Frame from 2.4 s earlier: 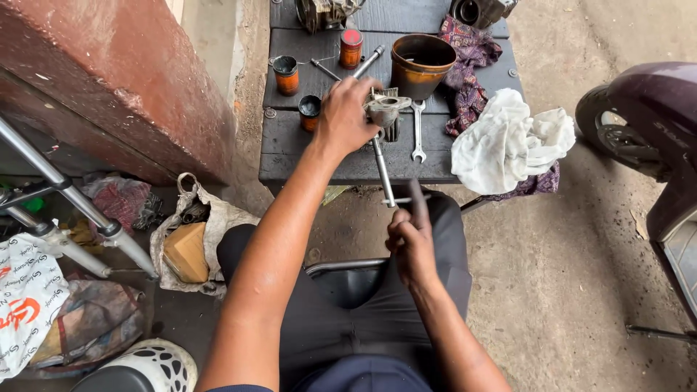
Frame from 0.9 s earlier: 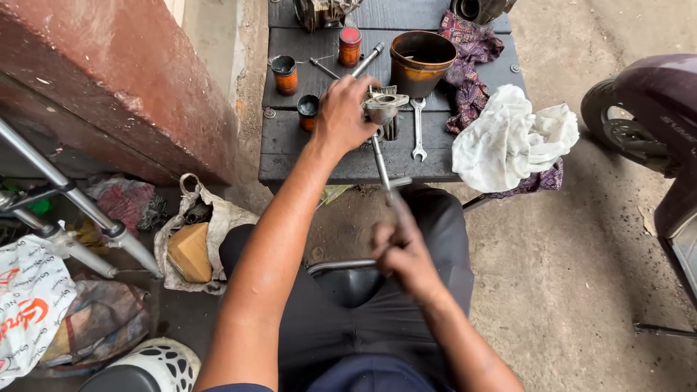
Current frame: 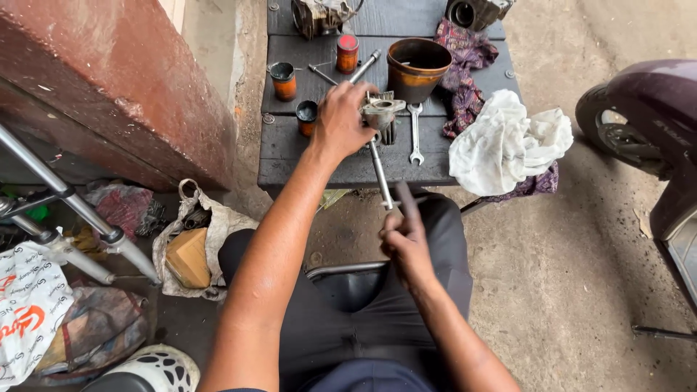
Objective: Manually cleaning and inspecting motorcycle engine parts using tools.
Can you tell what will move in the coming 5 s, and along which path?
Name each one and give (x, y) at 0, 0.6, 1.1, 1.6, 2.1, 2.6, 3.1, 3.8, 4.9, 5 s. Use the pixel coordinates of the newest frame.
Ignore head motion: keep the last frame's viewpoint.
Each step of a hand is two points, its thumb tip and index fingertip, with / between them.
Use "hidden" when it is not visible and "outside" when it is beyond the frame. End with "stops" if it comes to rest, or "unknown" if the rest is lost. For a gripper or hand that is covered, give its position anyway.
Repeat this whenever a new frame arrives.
right hand: (377, 245)/(390, 189) (364, 264)/(365, 203) (371, 251)/(382, 194) (376, 244)/(385, 210) (374, 234)/(393, 181) (366, 265)/(368, 202) (372, 245)/(380, 195) (377, 261)/(370, 202) (341, 273)/(343, 218) (348, 267)/(358, 207)

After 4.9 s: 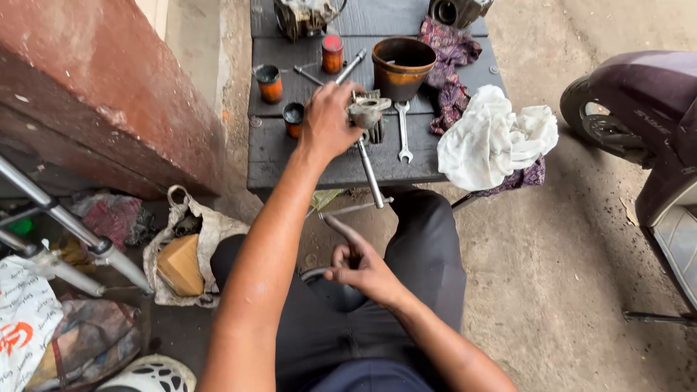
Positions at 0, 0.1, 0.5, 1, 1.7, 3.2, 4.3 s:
right hand: (337, 271)/(337, 216) (343, 265)/(351, 204) (368, 236)/(373, 203) (364, 241)/(367, 203) (373, 238)/(375, 204) (371, 240)/(376, 189) (355, 261)/(353, 206)

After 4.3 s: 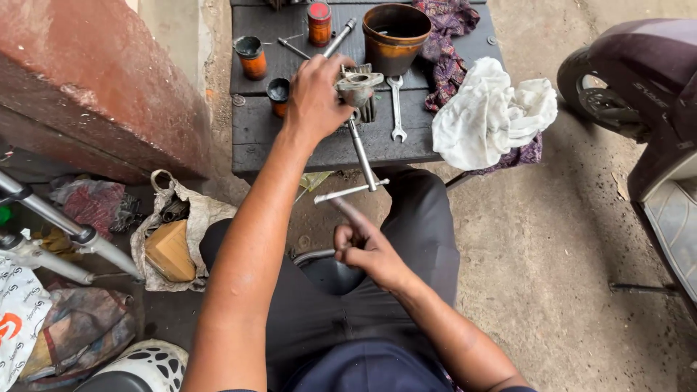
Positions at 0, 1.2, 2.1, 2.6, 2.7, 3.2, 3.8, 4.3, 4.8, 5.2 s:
right hand: (347, 246)/(343, 190) (345, 245)/(353, 188) (339, 230)/(344, 200) (334, 250)/(341, 231) (351, 234)/(358, 221) (362, 220)/(360, 219) (359, 231)/(362, 213) (360, 227)/(361, 215) (363, 232)/(358, 222) (355, 234)/(354, 227)

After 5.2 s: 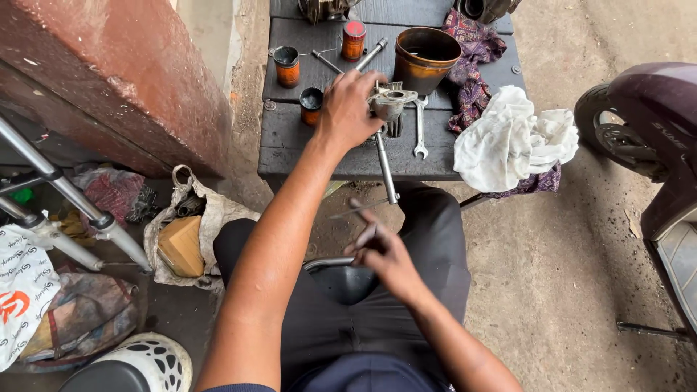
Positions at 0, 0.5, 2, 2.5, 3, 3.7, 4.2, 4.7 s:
left hand: (381, 118)/(382, 80) (383, 118)/(381, 81) (377, 118)/(382, 79) (377, 117)/(381, 80) (390, 122)/(381, 89) (383, 112)/(365, 114) (393, 120)/(376, 91) (386, 127)/(387, 89)
right hand: (373, 245)/(372, 237) (377, 242)/(380, 236) (375, 255)/(378, 257) (394, 223)/(393, 218) (384, 216)/(395, 188) (381, 202)/(384, 196) (374, 202)/(366, 198) (390, 199)/(380, 203)

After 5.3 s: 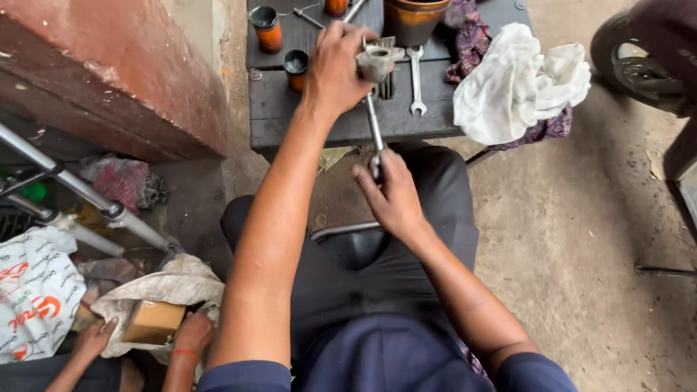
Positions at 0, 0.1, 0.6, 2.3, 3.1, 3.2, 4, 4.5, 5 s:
right hand: (354, 177)/(375, 173) (359, 168)/(376, 169) (362, 172)/(379, 175) (365, 177)/(379, 177) (358, 178)/(373, 183) (358, 178)/(369, 179) (352, 192)/(371, 178) (335, 233)/(343, 175) (338, 221)/(340, 177)

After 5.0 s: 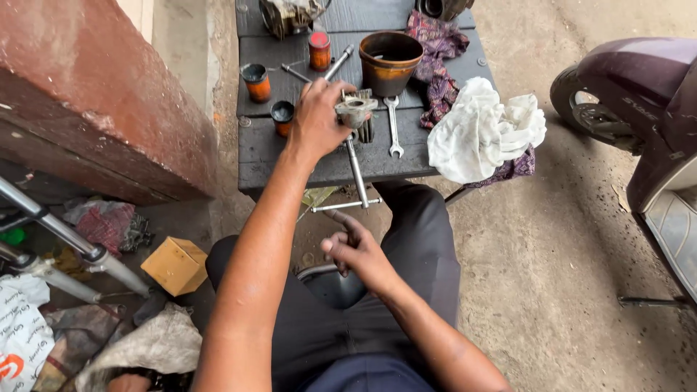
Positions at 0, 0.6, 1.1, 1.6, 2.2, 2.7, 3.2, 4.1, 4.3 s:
right hand: (322, 251)/(324, 209) (326, 256)/(345, 199) (353, 234)/(362, 200) (382, 274)/(448, 226) (334, 255)/(337, 209) (331, 266)/(335, 208) (351, 253)/(357, 199) (364, 232)/(375, 189) (355, 255)/(359, 194)

